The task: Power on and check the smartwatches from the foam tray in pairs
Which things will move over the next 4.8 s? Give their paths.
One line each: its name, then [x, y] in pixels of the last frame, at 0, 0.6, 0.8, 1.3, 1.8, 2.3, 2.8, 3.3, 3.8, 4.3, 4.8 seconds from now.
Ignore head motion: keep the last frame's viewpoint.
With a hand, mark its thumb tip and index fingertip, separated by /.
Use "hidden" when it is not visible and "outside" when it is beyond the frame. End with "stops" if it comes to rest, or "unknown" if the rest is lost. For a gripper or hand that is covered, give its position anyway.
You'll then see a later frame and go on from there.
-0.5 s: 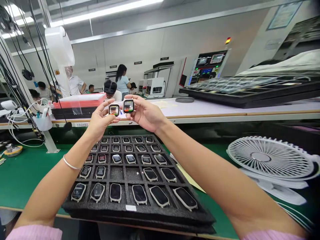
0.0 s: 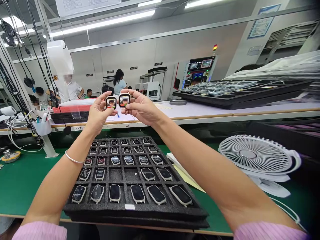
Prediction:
silver square smartwatch: [111, 103] [118, 134] [118, 151] [118, 154] [118, 155] [120, 156] [118, 153] [118, 153] [118, 153] [119, 154] [121, 156]
silver square smartwatch: [125, 100] [130, 132] [129, 149] [129, 152] [130, 154] [130, 154] [131, 153] [131, 151] [131, 152] [131, 154] [131, 155]
left hand: [116, 110]/[112, 92] [124, 141]/[118, 125] [122, 157]/[118, 144] [123, 156]/[119, 148] [123, 157]/[119, 150] [123, 156]/[121, 150] [119, 155]/[118, 147] [115, 149]/[117, 145] [122, 157]/[118, 145] [124, 158]/[120, 149] [123, 157]/[121, 151]
right hand: [125, 108]/[122, 93] [131, 140]/[127, 125] [130, 156]/[126, 143] [130, 156]/[126, 147] [131, 160]/[126, 149] [129, 154]/[127, 149] [132, 157]/[129, 147] [133, 155]/[130, 146] [132, 158]/[129, 147] [130, 158]/[127, 148] [130, 158]/[127, 150]

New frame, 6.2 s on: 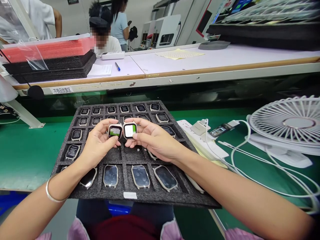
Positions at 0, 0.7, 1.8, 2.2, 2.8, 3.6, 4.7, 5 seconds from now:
silver square smartwatch: [130, 131] [133, 133] [130, 131] [131, 131] [134, 130] [138, 131] [134, 129] [132, 128]
left hand: [121, 137]/[116, 123] [120, 136]/[118, 124] [111, 126]/[114, 121] stops
right hand: [130, 138]/[125, 122] [130, 127]/[127, 126] [129, 141]/[126, 122] [129, 139]/[126, 122] [129, 137]/[128, 124] [132, 123]/[132, 125] [136, 139]/[129, 121] [133, 139]/[128, 119]

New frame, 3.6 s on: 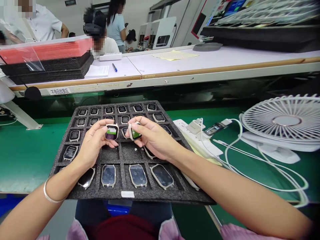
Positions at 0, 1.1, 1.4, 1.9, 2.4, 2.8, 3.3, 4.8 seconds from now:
silver square smartwatch: [111, 132] [112, 132] [111, 131] [111, 134] [115, 145] [111, 150] stops
silver square smartwatch: [135, 131] [131, 128] [129, 127] [134, 130] [131, 137] [129, 150] hidden [130, 152]
silver square smartwatch: [150, 152] [150, 152] [150, 152] [150, 152] [150, 152] [150, 152] [158, 153] [104, 126]
silver square smartwatch: hidden hidden hidden hidden hidden hidden [171, 149] [125, 128]
left hand: [109, 127]/[112, 123] [109, 126]/[112, 122] [109, 126]/[112, 121] [117, 131]/[112, 127] [117, 153]/[116, 141] [118, 155]/[115, 141] [160, 152]/[148, 144] [118, 130]/[113, 122]
right hand: [129, 123]/[129, 125] [134, 139]/[127, 121] [130, 139]/[125, 119] [130, 127]/[128, 123] [130, 149]/[124, 131] [130, 150]/[123, 130] [171, 142]/[181, 146] [125, 130]/[119, 123]

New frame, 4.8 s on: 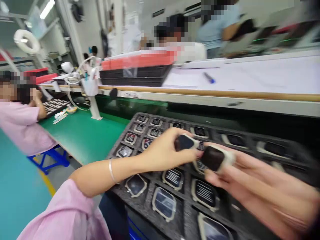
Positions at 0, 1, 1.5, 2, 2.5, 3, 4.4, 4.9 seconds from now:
silver square smartwatch: [186, 143] [191, 144] [193, 146] [196, 147] [194, 146] [192, 145] [208, 151] [196, 146]
silver square smartwatch: [215, 159] [220, 157] [221, 158] [224, 159] [225, 158] [223, 159] [227, 159] [218, 155]
left hand: [199, 155]/[193, 141] [192, 152]/[191, 139] [194, 153]/[193, 140] [199, 154]/[195, 141] [197, 154]/[193, 139] [194, 154]/[191, 140] [199, 146]/[194, 139] [202, 157]/[192, 138]
right hand: [219, 162]/[203, 147] [231, 163]/[205, 143] [235, 167]/[208, 145] [236, 166]/[212, 144] [237, 165]/[214, 144] [237, 169]/[215, 147] [232, 158]/[220, 146] [226, 156]/[212, 143]

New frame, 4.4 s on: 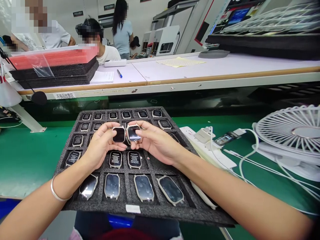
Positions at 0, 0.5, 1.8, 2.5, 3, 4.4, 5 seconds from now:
silver square smartwatch: [118, 135] [113, 133] [110, 134] [113, 135] [113, 135] [113, 135] [117, 132]
left hand: [119, 131]/[118, 126] [123, 138]/[116, 125] [119, 138]/[114, 126] [122, 139]/[117, 128] [122, 140]/[118, 129] [122, 139]/[118, 127] [117, 129]/[116, 121]
right hand: [134, 132]/[130, 126] [132, 132]/[126, 125] [132, 139]/[125, 127] [132, 140]/[124, 128] [132, 141]/[124, 129] [132, 141]/[125, 129] [135, 129]/[131, 122]

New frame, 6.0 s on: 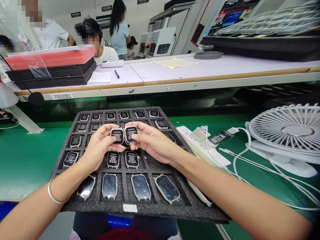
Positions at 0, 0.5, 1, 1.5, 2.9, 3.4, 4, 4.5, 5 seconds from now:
silver square smartwatch: [117, 136] [117, 136] [117, 135] [118, 137] [117, 135] [104, 128] [116, 131] [115, 132] [116, 134]
silver square smartwatch: [131, 134] [131, 134] [131, 134] [132, 135] [131, 130] [137, 179] [134, 131] stops
left hand: [118, 138]/[116, 128] [120, 138]/[117, 128] [120, 143]/[117, 128] [118, 139]/[119, 130] [126, 146]/[122, 124] [117, 141]/[107, 112] [121, 139]/[115, 120] [119, 140]/[114, 123] [121, 140]/[115, 124]
right hand: [130, 138]/[127, 127] [130, 140]/[126, 128] [131, 144]/[126, 127] [128, 136]/[127, 128] [131, 138]/[128, 124] [150, 206]/[134, 195] [135, 139]/[129, 123] stops

